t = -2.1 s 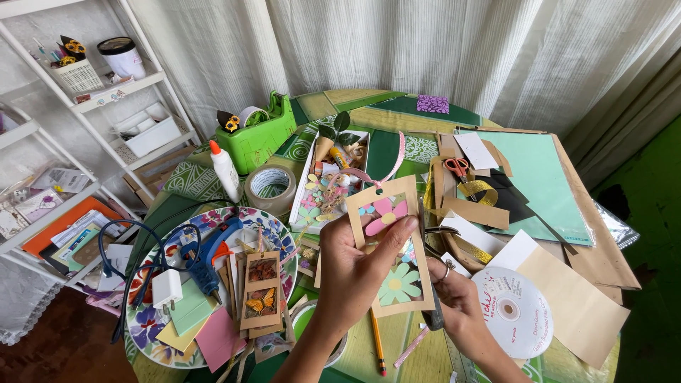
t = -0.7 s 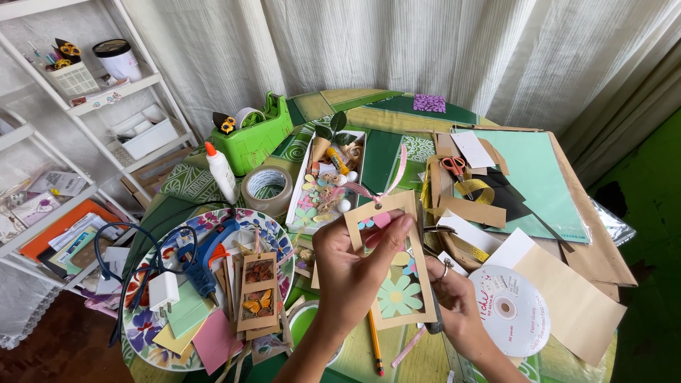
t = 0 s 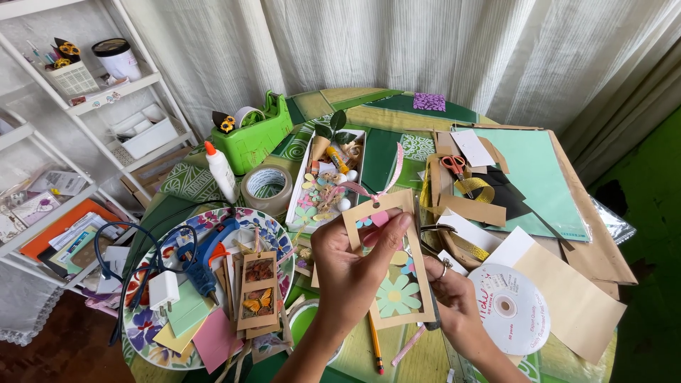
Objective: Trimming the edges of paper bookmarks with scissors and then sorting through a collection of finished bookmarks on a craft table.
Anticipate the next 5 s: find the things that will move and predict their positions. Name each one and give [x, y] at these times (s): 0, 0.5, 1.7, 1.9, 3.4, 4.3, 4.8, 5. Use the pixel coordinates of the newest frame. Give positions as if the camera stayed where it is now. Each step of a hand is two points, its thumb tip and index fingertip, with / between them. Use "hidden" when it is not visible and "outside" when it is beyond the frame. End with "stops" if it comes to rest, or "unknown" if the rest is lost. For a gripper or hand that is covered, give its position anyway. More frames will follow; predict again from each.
pastel flower bookmark with pink ribbon: [388, 260] [388, 261] [393, 267] [393, 269] [394, 270] [386, 261] [405, 272] [407, 274]
large black scissors: [427, 270] [426, 266] [431, 266] [433, 269] [430, 262] [448, 234] [435, 251] [436, 244]
left hand: [404, 221]/[402, 223] [404, 222]/[402, 222] [411, 227]/[408, 231] [412, 231]/[401, 237] [411, 227]/[400, 238] [403, 215]/[408, 222] [421, 219]/[414, 237] [423, 222]/[421, 237]
right hand: [414, 297]/[398, 264] [410, 289]/[398, 264] [415, 291]/[402, 258] [417, 300]/[403, 264] [414, 286]/[401, 263] [434, 267]/[419, 232] [416, 282]/[406, 258] [418, 279]/[407, 248]

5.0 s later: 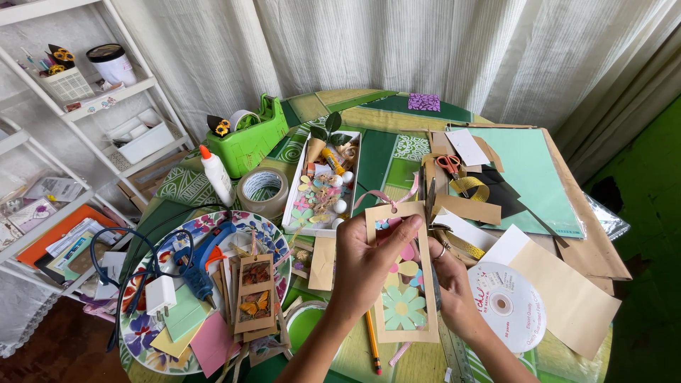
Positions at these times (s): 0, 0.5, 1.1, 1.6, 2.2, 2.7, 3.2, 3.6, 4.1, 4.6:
pastel flower bookmark with pink ribbon: [402, 272] [400, 270] [387, 259] [381, 257] [382, 255] [365, 241] [401, 203] [408, 200] [364, 204] [408, 286]
large black scissors: [431, 243] [429, 243] [450, 232] [452, 238] [452, 235] [437, 249] [457, 230] [465, 233] [469, 230] [486, 245]
left hand: [417, 221]/[416, 235] [414, 220]/[406, 238] [395, 213]/[396, 212] [378, 199]/[367, 234] [377, 197]/[358, 232] [380, 207]/[378, 208] [422, 242]/[370, 245] [426, 245]/[427, 246] [403, 221]/[400, 210] [413, 240]/[424, 235]
right hand: [414, 278]/[403, 248] [413, 274]/[405, 246] [434, 262]/[428, 254] [422, 267]/[417, 241] [427, 264]/[416, 239] [396, 286]/[402, 259] [419, 257]/[428, 231] [424, 257]/[436, 229] [431, 251]/[439, 226] [456, 279]/[449, 271]

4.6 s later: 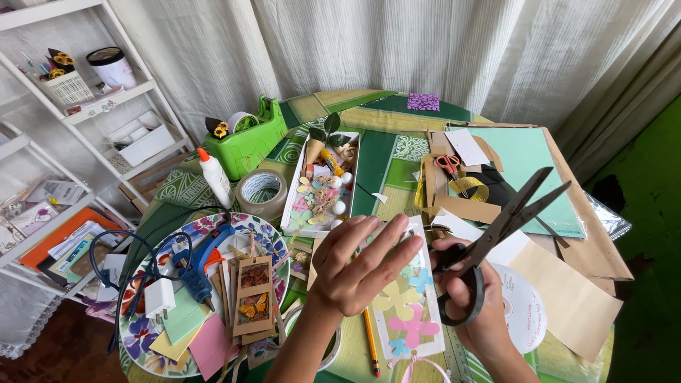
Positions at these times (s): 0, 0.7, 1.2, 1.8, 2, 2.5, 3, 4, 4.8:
pastel flower bookmark with pink ribbon: [404, 289] [399, 270] [402, 256] [374, 252] stops
large black scissors: [484, 247] [472, 266] [471, 254] [419, 263] [419, 266] [421, 265] [419, 269] [419, 264] [417, 259]
left hand: [409, 243]/[420, 237] [366, 224]/[363, 186] [425, 245]/[389, 265] [394, 232]/[397, 225] stops
right hand: [454, 282]/[447, 273] [416, 284]/[429, 259] [421, 272]/[433, 250] [397, 298]/[390, 267] [394, 300]/[389, 268] [398, 298]/[389, 266] [398, 299]/[390, 269] [402, 293]/[393, 275] [397, 291]/[390, 269]

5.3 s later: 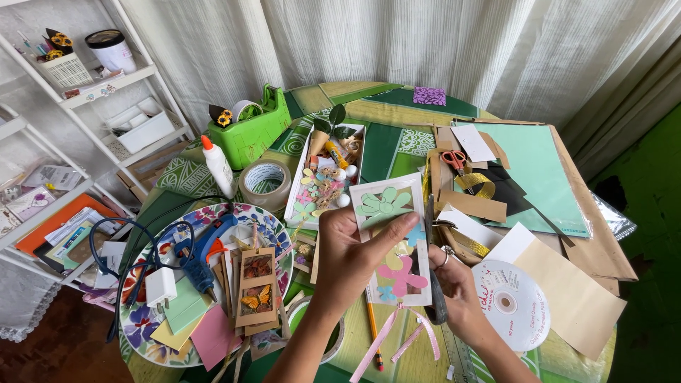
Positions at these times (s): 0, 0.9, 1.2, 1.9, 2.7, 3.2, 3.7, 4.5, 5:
pastel flower bookmark with pink ribbon: [392, 242] [395, 243] [395, 242] [386, 198] [418, 198] [403, 199] [364, 217] [391, 259] [359, 279]
large black scissors: [433, 257] [432, 251] [431, 248] [494, 232] [489, 251] [470, 239] [438, 239] [433, 228] [421, 225]
left hand: [413, 220]/[416, 207] [415, 218]/[416, 210] [418, 219]/[419, 215] [402, 216]/[420, 230] [363, 185]/[380, 160] [381, 191]/[364, 226] [342, 177]/[353, 164] [397, 216]/[404, 219] [357, 238]/[356, 231]
right hand: [408, 286]/[403, 260] [411, 283]/[404, 260] [408, 283]/[403, 258] [459, 270]/[447, 232] [434, 260]/[453, 240] [422, 257]/[436, 236] [406, 263]/[412, 239] [425, 243]/[434, 247] [371, 286]/[370, 283]

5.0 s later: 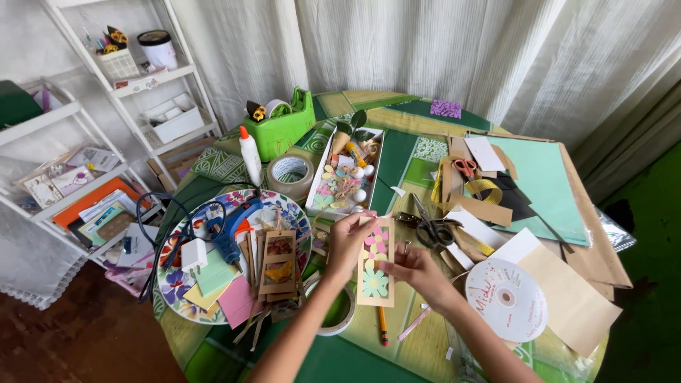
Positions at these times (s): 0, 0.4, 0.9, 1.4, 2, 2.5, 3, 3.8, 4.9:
pastel flower bookmark with pink ribbon: [376, 261] [408, 229] [409, 227] [403, 233] [379, 255] [388, 246] [380, 245] [378, 248] [392, 236]
butterfly bookmark: [279, 261] [279, 263] [261, 255] [355, 229] [362, 241] [367, 252] hidden hidden hidden
bunch of kraft floral bookmarks: [271, 281] [271, 281] [271, 281] [271, 281] [271, 281] [271, 281] [271, 281] [271, 281] [281, 260]
left hand: [377, 223]/[376, 218] [289, 264]/[259, 238] [256, 253]/[252, 240] [346, 232]/[343, 223] [362, 255]/[366, 250] [367, 255]/[370, 245] [367, 256]/[363, 242] [365, 252]/[367, 242] [279, 253]/[252, 230]
right hand: [385, 267]/[385, 266] [415, 234]/[412, 232] [422, 221]/[412, 228] [407, 237]/[412, 238] [396, 249]/[390, 248] [401, 239]/[400, 240] [406, 237]/[400, 239] [389, 249]/[388, 260] [402, 235]/[403, 235]

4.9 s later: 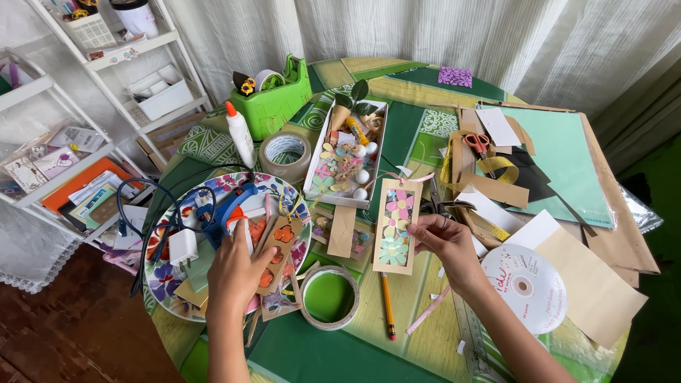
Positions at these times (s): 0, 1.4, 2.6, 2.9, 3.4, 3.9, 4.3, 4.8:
pastel flower bookmark with pink ribbon: [397, 227] [401, 226] [408, 229] [400, 237] [405, 230] [449, 198] [404, 227] [420, 211]
butterfly bookmark: hidden hidden [386, 237] [384, 250] [388, 240] [386, 229] [393, 218] [401, 206]
bunch of kraft floral bookmarks: [273, 259] [268, 241] [362, 236] [356, 240] [358, 246] [355, 247] [359, 248] [366, 254]
left hand: [272, 247]/[242, 222] [271, 233]/[229, 208] [385, 243]/[377, 231] [378, 250]/[380, 246] [382, 255]/[361, 266] [377, 254]/[370, 239] [383, 258]/[379, 243] [380, 253]/[353, 261]
right hand: [408, 226]/[409, 226] [411, 227]/[411, 224] [420, 223]/[415, 217] [413, 232]/[406, 225] [419, 226]/[413, 227] [453, 210]/[453, 198] [408, 237]/[408, 224] [426, 225]/[417, 217]

